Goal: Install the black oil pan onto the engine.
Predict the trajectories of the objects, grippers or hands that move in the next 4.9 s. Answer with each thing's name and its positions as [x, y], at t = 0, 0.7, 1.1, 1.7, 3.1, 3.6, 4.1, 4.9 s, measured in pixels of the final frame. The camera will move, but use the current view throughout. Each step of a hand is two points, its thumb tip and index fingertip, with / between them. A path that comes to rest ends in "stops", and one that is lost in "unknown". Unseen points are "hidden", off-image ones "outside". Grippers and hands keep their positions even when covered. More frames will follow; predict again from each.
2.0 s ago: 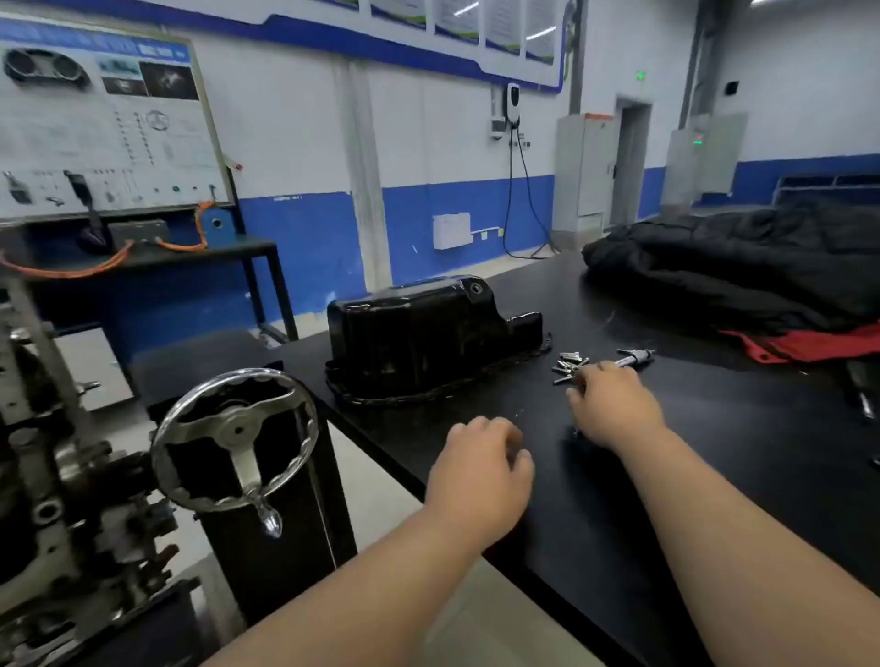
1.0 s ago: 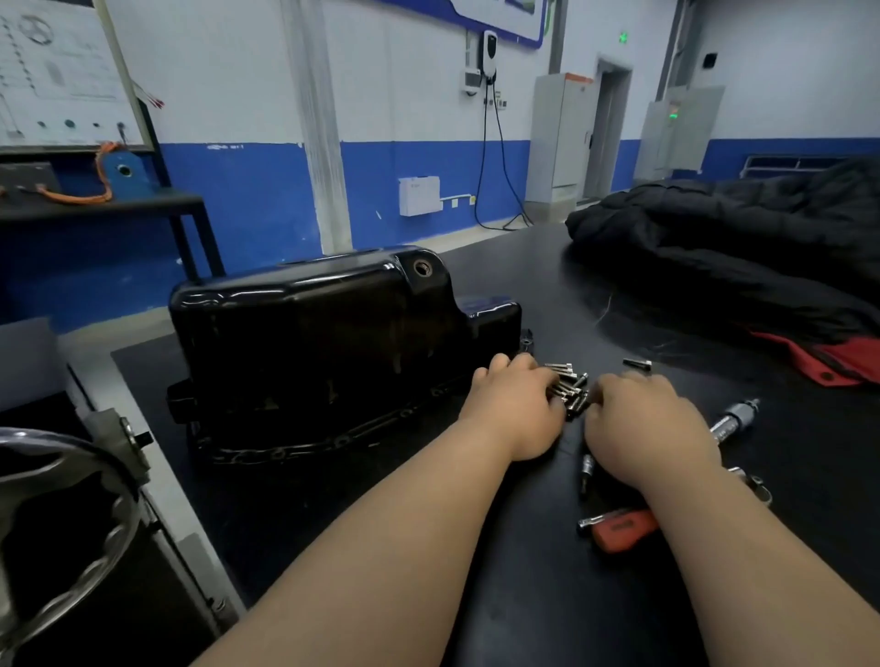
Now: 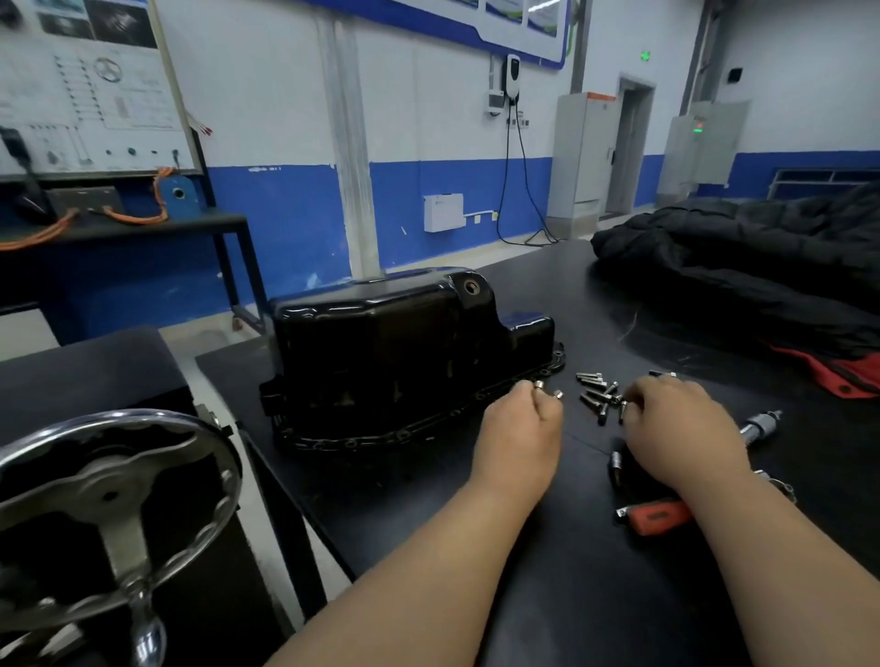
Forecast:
black oil pan: [399, 358] [399, 358] [393, 354] [370, 298] hidden hidden hidden hidden
small silver bolt: [558, 395] [356, 438] hidden hidden hidden hidden hidden outside
small silver bolt: [539, 386] [351, 411] hidden hidden hidden hidden hidden hidden
left hand: [538, 395]/[543, 419] [359, 407]/[371, 399] [231, 297]/[256, 306] [183, 175]/[195, 243] unknown
right hand: [634, 398]/[631, 395] [470, 321]/[460, 324] [450, 234]/[456, 267] [436, 189]/[445, 216] unknown

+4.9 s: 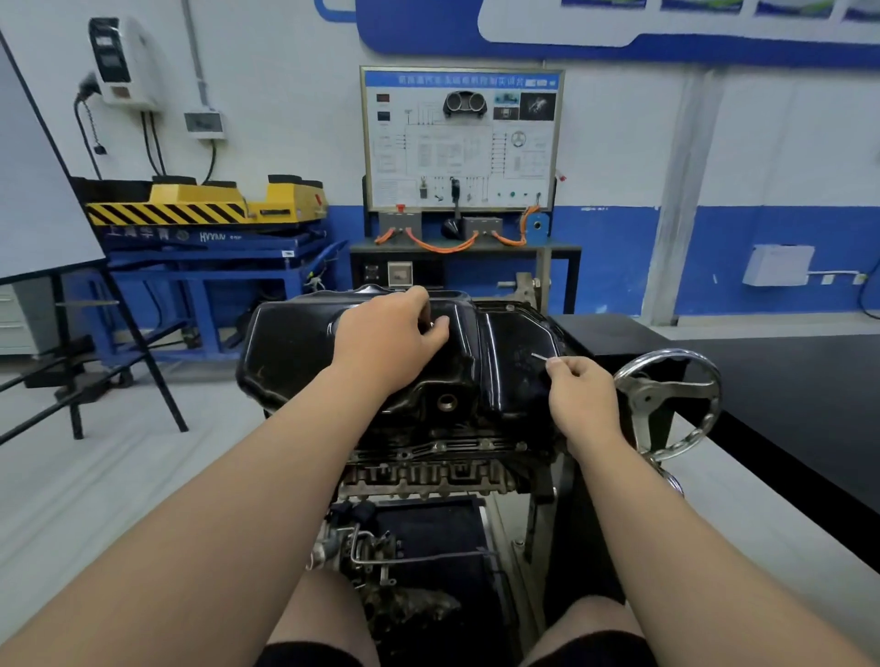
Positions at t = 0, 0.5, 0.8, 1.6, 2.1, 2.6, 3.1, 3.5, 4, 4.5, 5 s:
black oil pan: [410, 369] [402, 366] [401, 369] [392, 356] [383, 371] [384, 371] [384, 371] [388, 370] [396, 376] [393, 372] [388, 372]
small silver bolt: [540, 358] [537, 350] [432, 316] [439, 282] [433, 305] [433, 301] [432, 302] [443, 302] [553, 438] [509, 444] [509, 446]
left hand: [443, 317]/[416, 325] [438, 307]/[416, 317] [434, 290]/[417, 304] [228, 340]/[248, 374] [215, 359]/[228, 405] [216, 352]/[234, 395] [214, 353]/[227, 399] [410, 324]/[405, 327] [415, 334]/[408, 339] [410, 333]/[405, 334] [415, 339]/[405, 343]
right hand: [554, 358]/[542, 365] [549, 352]/[540, 353] [451, 314]/[442, 316] [455, 288]/[445, 285] [451, 313]/[439, 310] [450, 310]/[440, 305] [450, 309]/[439, 305] [457, 304]/[450, 309] [560, 434]/[557, 438] [515, 440]/[514, 428] [507, 438]/[517, 448]

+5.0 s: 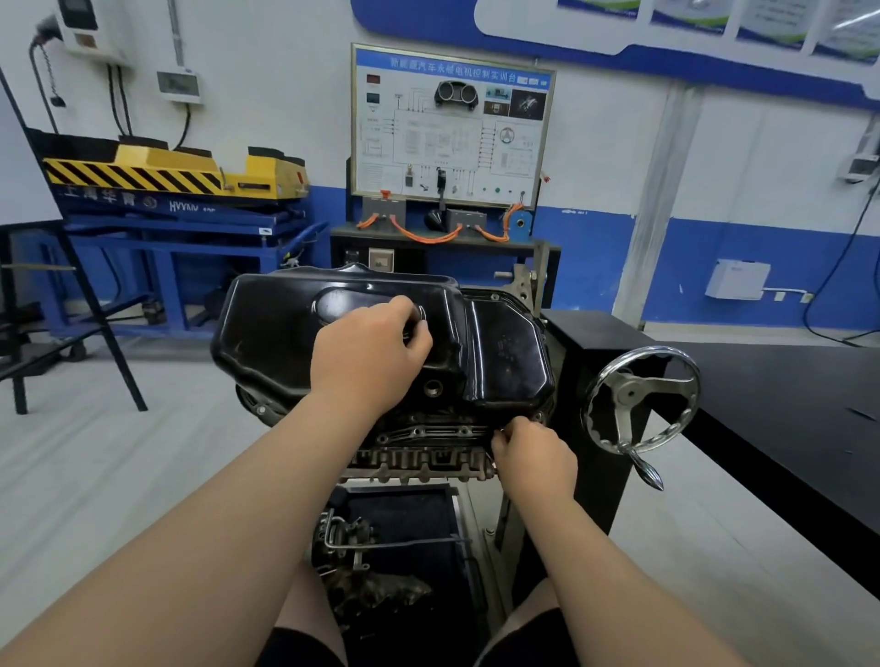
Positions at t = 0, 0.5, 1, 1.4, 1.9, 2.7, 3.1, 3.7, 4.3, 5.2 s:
black oil pan: [392, 351] [385, 359] [384, 362] stops
left hand: [421, 318]/[409, 322] [418, 333]/[408, 337] [417, 341]/[407, 343] [418, 338]/[407, 342] [418, 338]/[410, 339] [418, 337]/[409, 338] [419, 337]/[410, 338] [418, 337]/[409, 340] [417, 338]/[407, 340] [420, 346]/[410, 345]
right hand: [500, 424]/[508, 434] [497, 426]/[508, 451] [499, 433]/[497, 443] [502, 437]/[497, 435] [501, 437]/[495, 438] [502, 433]/[498, 446] [502, 443]/[498, 439] [500, 442]/[501, 438] [494, 430]/[503, 454] [496, 441]/[498, 463]

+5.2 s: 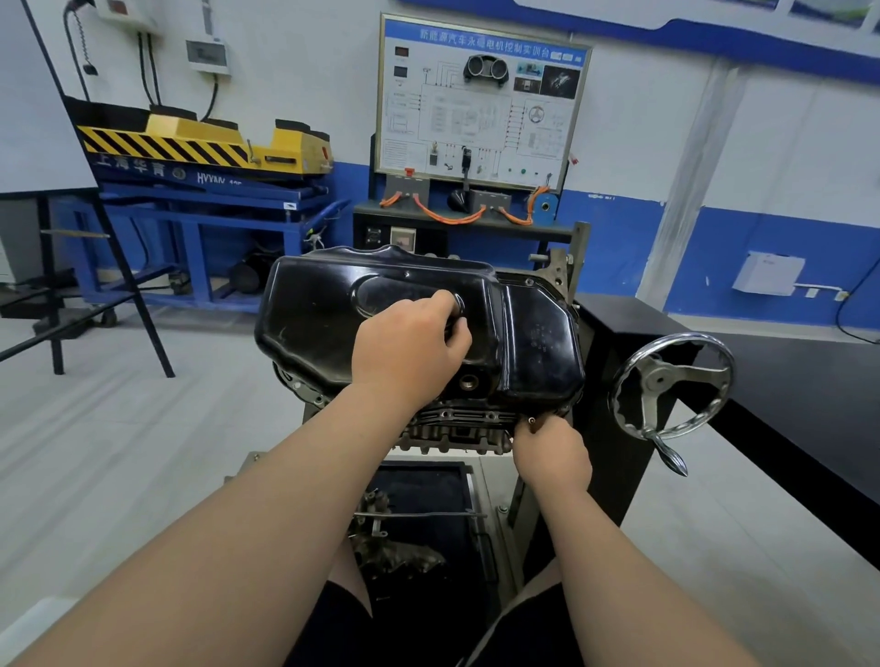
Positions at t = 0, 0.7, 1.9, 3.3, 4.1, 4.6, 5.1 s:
black oil pan: [424, 338] [420, 337] [416, 336] [405, 334] [411, 340] stops
left hand: [458, 319]/[448, 317] [457, 318]/[448, 317] [314, 235]/[359, 257] [292, 389]/[306, 395] [285, 404]/[293, 408] [285, 418]/[302, 410] [298, 415]/[313, 404]
right hand: [523, 418]/[524, 439] [527, 409]/[536, 440] [395, 306]/[405, 263] [354, 315]/[369, 255] stops

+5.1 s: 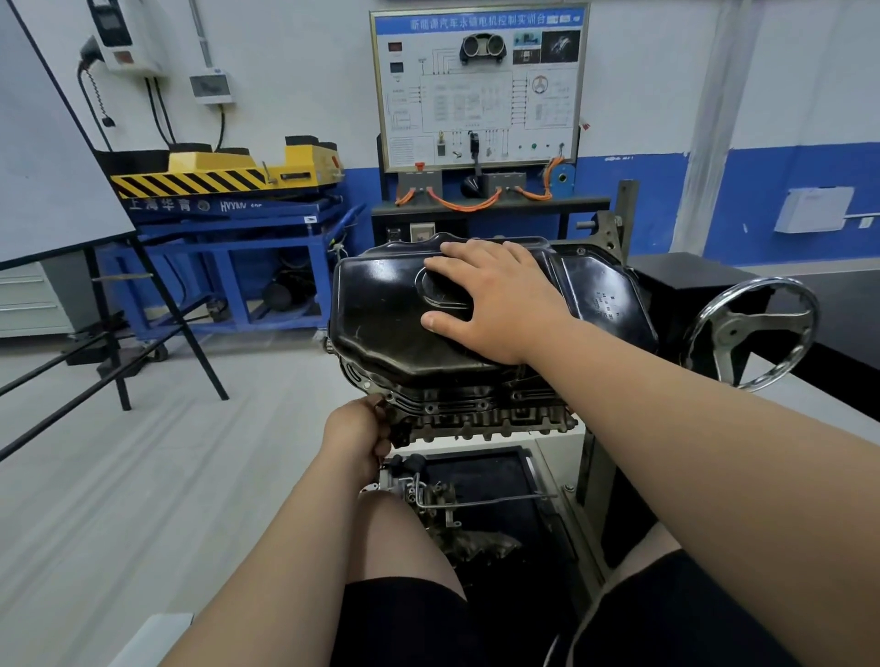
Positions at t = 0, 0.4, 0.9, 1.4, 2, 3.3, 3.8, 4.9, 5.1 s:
small silver bolt: [364, 405] [366, 401] [386, 393] [381, 393] [395, 390] [387, 394] [395, 399] hidden hidden
left hand: [373, 414]/[387, 402] [379, 397]/[387, 398] [383, 398]/[388, 400] [388, 390]/[380, 398] [391, 393]/[395, 391] [387, 388]/[393, 394] [391, 398]/[405, 400] [387, 405]/[396, 414] [373, 395]/[375, 407]

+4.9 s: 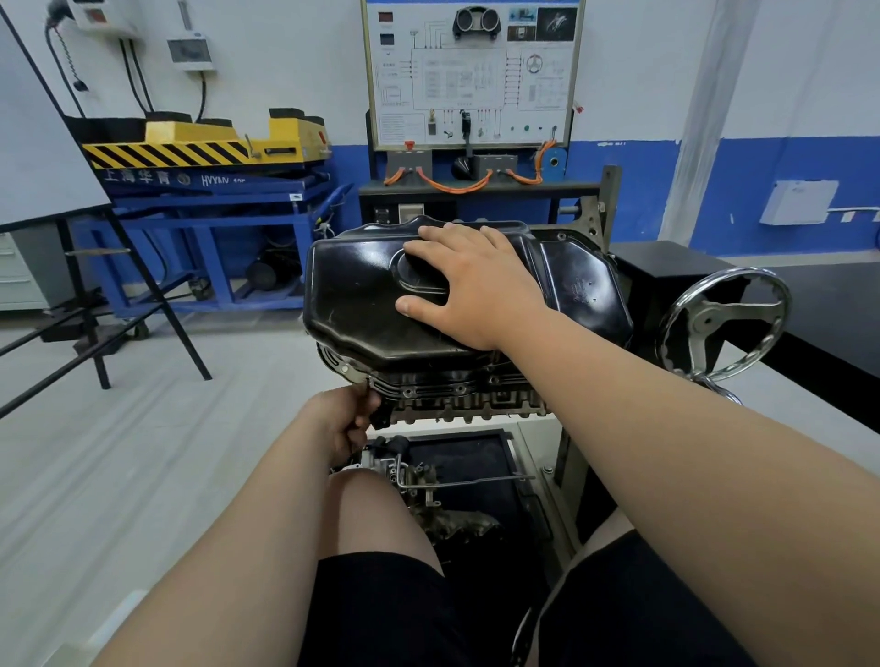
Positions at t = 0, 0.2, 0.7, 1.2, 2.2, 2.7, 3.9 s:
small silver bolt: hidden hidden [356, 384] [342, 369] [346, 392] [343, 368] [342, 373]
left hand: [364, 386]/[373, 395] [350, 377]/[352, 388] [353, 385]/[353, 383] [345, 374]/[353, 379] [351, 379]/[351, 378] [338, 372]/[342, 370] [341, 373]/[342, 377]
right hand: [399, 296]/[405, 235] [398, 296]/[404, 235] [398, 292]/[410, 235] [392, 292]/[400, 228] [394, 354]/[385, 248] [394, 351]/[387, 247] [388, 373]/[379, 255]

